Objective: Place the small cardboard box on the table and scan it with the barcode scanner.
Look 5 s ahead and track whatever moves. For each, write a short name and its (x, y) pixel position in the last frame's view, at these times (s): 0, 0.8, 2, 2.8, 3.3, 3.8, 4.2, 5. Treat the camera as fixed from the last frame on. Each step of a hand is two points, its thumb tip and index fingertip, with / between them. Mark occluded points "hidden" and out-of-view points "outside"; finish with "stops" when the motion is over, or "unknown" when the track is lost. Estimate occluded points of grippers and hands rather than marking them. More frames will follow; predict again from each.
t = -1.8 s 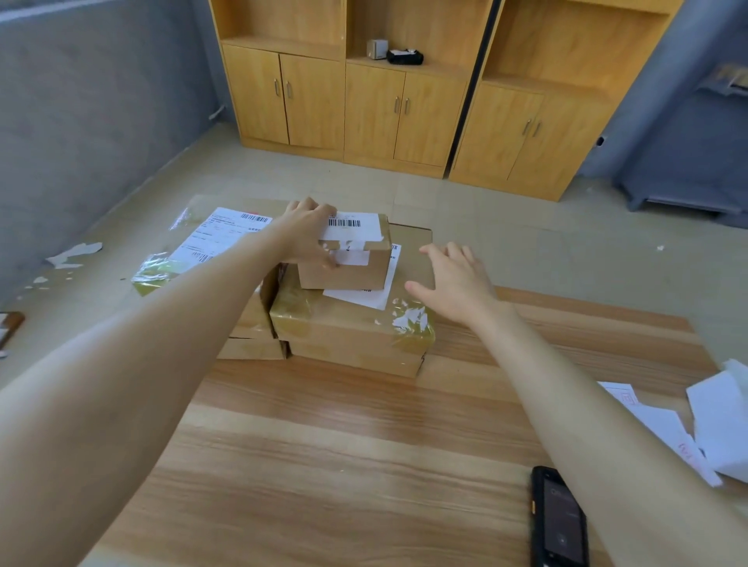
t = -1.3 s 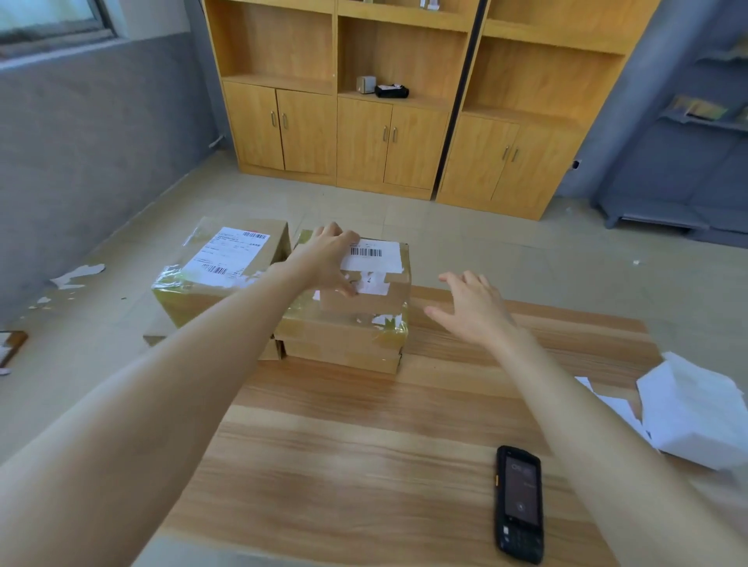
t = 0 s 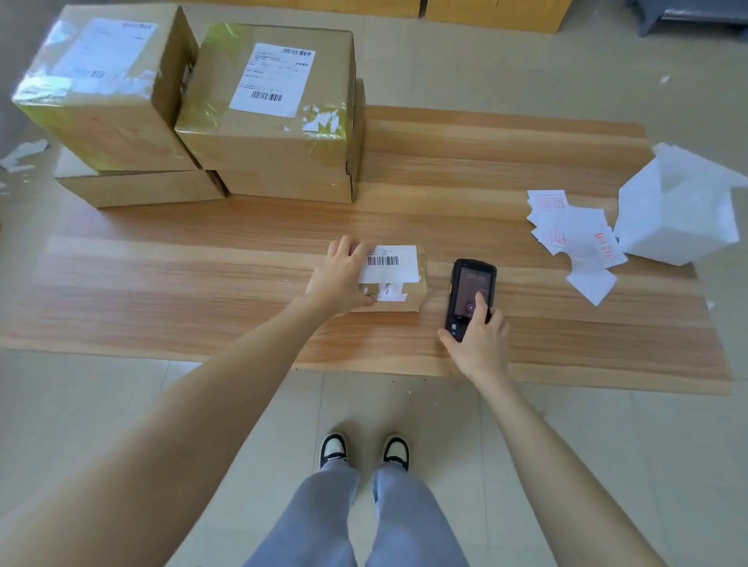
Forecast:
black handheld barcode scanner: (470, 299) (470, 295) (449, 267) (403, 319) (424, 299) (476, 297) (467, 320) (466, 332)
left hand: (375, 296)/(368, 245) (350, 314)/(344, 243) (353, 307)/(349, 227) (356, 309)/(350, 235) (356, 307)/(350, 239) (353, 307)/(350, 241) (351, 295)/(347, 244) (352, 295)/(347, 243)
right hand: (442, 329)/(483, 294) (440, 325)/(498, 304) (441, 273)/(431, 269) (386, 337)/(388, 329) (401, 319)/(409, 303) (450, 309)/(475, 296) (444, 337)/(472, 320) (443, 363)/(477, 328)

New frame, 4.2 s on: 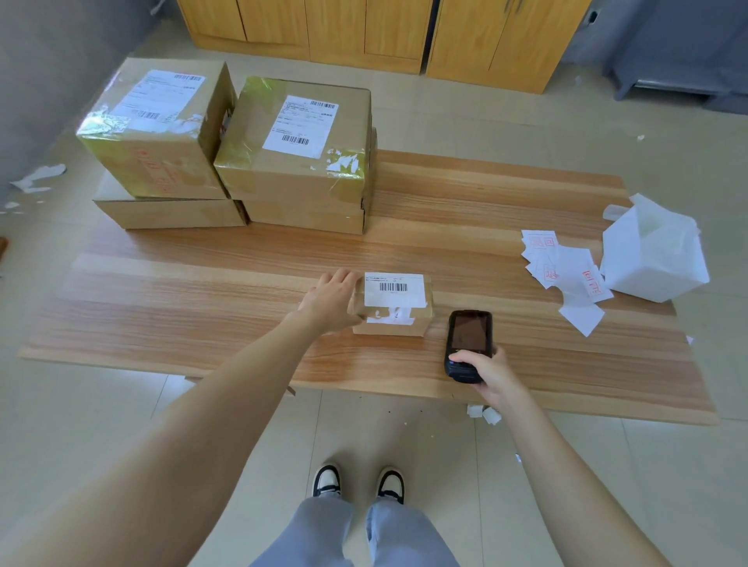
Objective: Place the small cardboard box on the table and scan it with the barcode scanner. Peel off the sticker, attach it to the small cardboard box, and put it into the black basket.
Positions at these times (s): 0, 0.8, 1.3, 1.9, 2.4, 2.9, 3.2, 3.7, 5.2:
black handheld barcode scanner: (469, 345) (467, 356) (471, 359) (533, 374) stops
white sticker with red characters: (591, 282) (591, 282) (591, 282) (591, 282) (591, 282) (591, 282) (591, 282) (591, 282) (584, 235)
left hand: (363, 317)/(361, 270) (363, 317)/(361, 270) (364, 320)/(361, 271) (419, 282)/(409, 243) (491, 270)/(480, 232) (592, 282)/(570, 252) (586, 291)/(563, 267) (577, 303)/(559, 287) (617, 236)/(608, 230)
right hand: (448, 360)/(473, 345) (446, 385)/(477, 353) (458, 381)/(482, 352) (515, 333)/(544, 312) (587, 318)/(608, 305) (656, 311)/(660, 300) (630, 308)/(631, 298) (625, 310)/(630, 304) (622, 240)/(612, 252)

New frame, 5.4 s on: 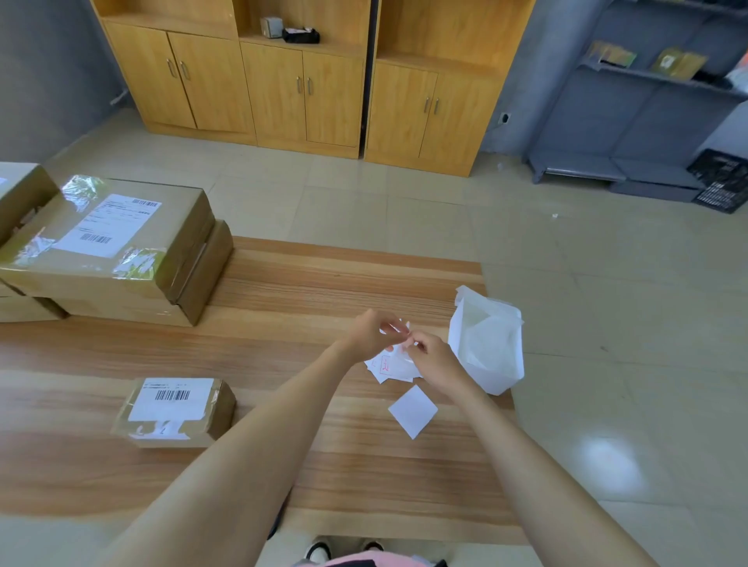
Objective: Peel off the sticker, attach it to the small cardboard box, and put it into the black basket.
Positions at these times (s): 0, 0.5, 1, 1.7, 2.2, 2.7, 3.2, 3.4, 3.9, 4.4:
white sticker with red characters: (399, 331) (395, 338) (399, 345) (405, 349) (397, 359) (395, 363) (393, 369) stops
left hand: (406, 336)/(403, 336) (409, 341)/(402, 341) (401, 340)/(401, 343) (398, 335)/(398, 345) (394, 333)/(393, 344) (393, 334)/(394, 347) (397, 340)/(395, 349) (394, 341)/(394, 352) stops
right hand: (411, 345)/(402, 352) (402, 349)/(397, 354) (392, 345)/(404, 356) (396, 342)/(402, 350) (394, 338)/(397, 348) (392, 339)/(393, 349) stops

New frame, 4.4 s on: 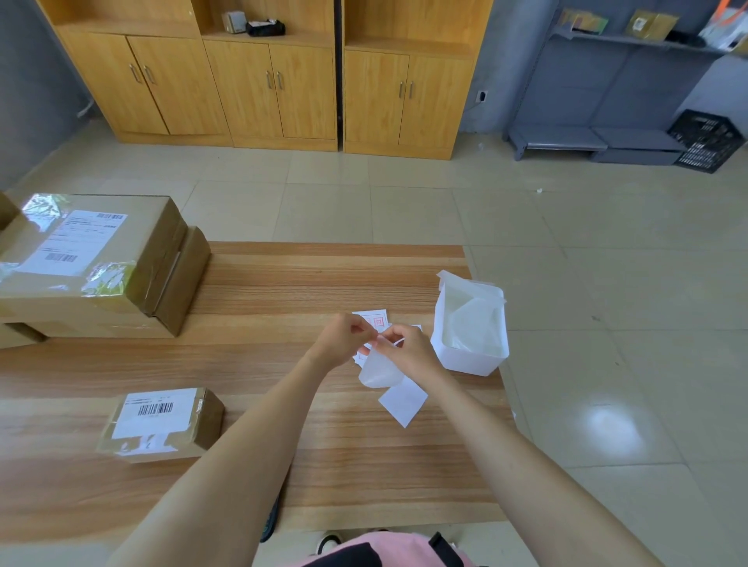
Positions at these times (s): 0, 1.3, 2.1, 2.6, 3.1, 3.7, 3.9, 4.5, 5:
white sticker with red characters: (380, 365) (364, 330) (352, 331) (342, 335) (328, 337) (333, 342) (334, 343) (346, 332) (355, 335)
translucent sticker backing paper: hidden (391, 347) (393, 343) (400, 345) (416, 349) (487, 297) (469, 320) hidden hidden
left hand: (371, 333)/(373, 341) (336, 326)/(338, 333) (321, 329)/(324, 334) (309, 333)/(313, 336) (308, 334)/(312, 337) (313, 334)/(315, 340) (314, 337)/(316, 342) (330, 328)/(330, 327) (339, 324)/(350, 325)
right hand: (373, 336)/(377, 344) (398, 336)/(403, 343) (410, 337)/(411, 342) (424, 342)/(427, 351) (426, 342)/(428, 349) (489, 302)/(490, 305) (489, 315)/(492, 316) (430, 319)/(445, 298) (386, 362)/(385, 338)

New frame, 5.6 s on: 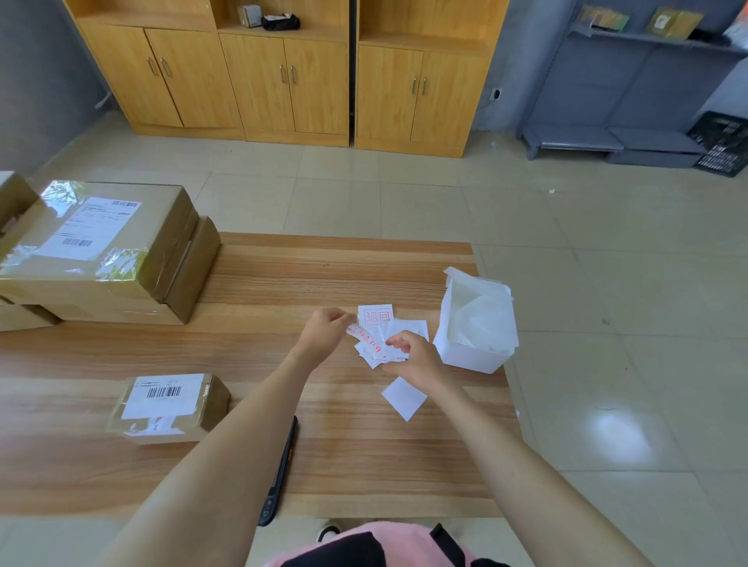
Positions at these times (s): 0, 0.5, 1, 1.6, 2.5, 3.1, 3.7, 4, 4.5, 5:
white sticker with red characters: (368, 339) (371, 354) (341, 359) (242, 369) (139, 421) (151, 420) (153, 418) (156, 418) stops
left hand: (351, 316)/(356, 327) (343, 350)/(350, 338) (314, 358)/(318, 343) (215, 362)/(214, 346) (117, 412)/(84, 409) (127, 412)/(96, 409) (127, 410)/(100, 406) (130, 412)/(105, 404) (138, 402)/(111, 386) (150, 439)/(165, 369)
right hand: (383, 365)/(386, 345) (388, 353)/(390, 350) (357, 355)/(368, 347) (260, 366)/(270, 360) (171, 408)/(174, 406) (185, 408)/(187, 406) (188, 408)/(188, 406) (192, 409)/(190, 406) (189, 406)/(191, 408) (144, 438)/(178, 370)

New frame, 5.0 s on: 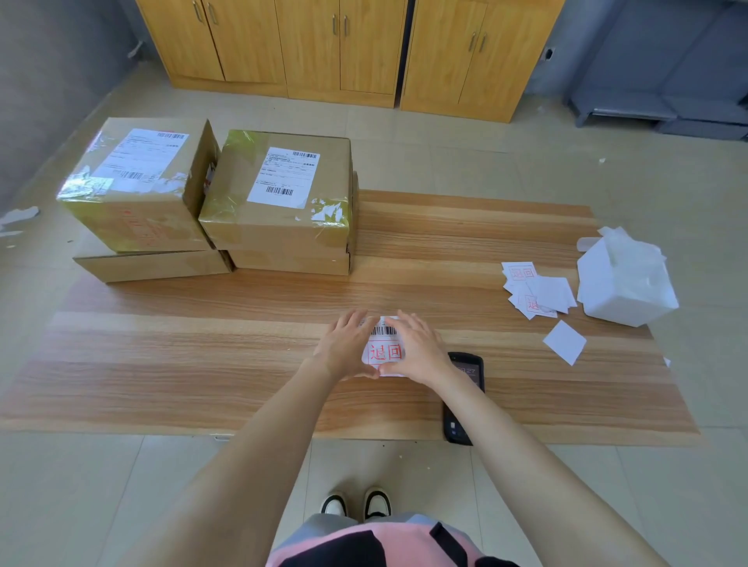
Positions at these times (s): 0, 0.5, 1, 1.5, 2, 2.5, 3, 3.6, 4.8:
small cardboard box: (382, 345) (382, 345) (382, 345) (382, 345) (377, 342) (373, 344) (334, 330) (154, 362) outside
white sticker with red characters: (383, 352) (379, 352) (380, 354) (387, 350) (382, 351) (378, 350) (342, 340) (159, 375) outside
left hand: (380, 371)/(377, 312) (380, 363)/(378, 323) (371, 357)/(376, 323) (349, 356)/(370, 323) (347, 372)/(329, 304) (301, 362)/(290, 311) (276, 361)/(267, 331) (66, 437)/(58, 412) outside
right hand: (377, 369)/(387, 313) (377, 362)/(385, 328) (397, 360)/(389, 327) (421, 361)/(408, 326) (397, 363)/(405, 304) (381, 365)/(378, 305) (343, 354)/(335, 290) (166, 388)/(127, 327) outside

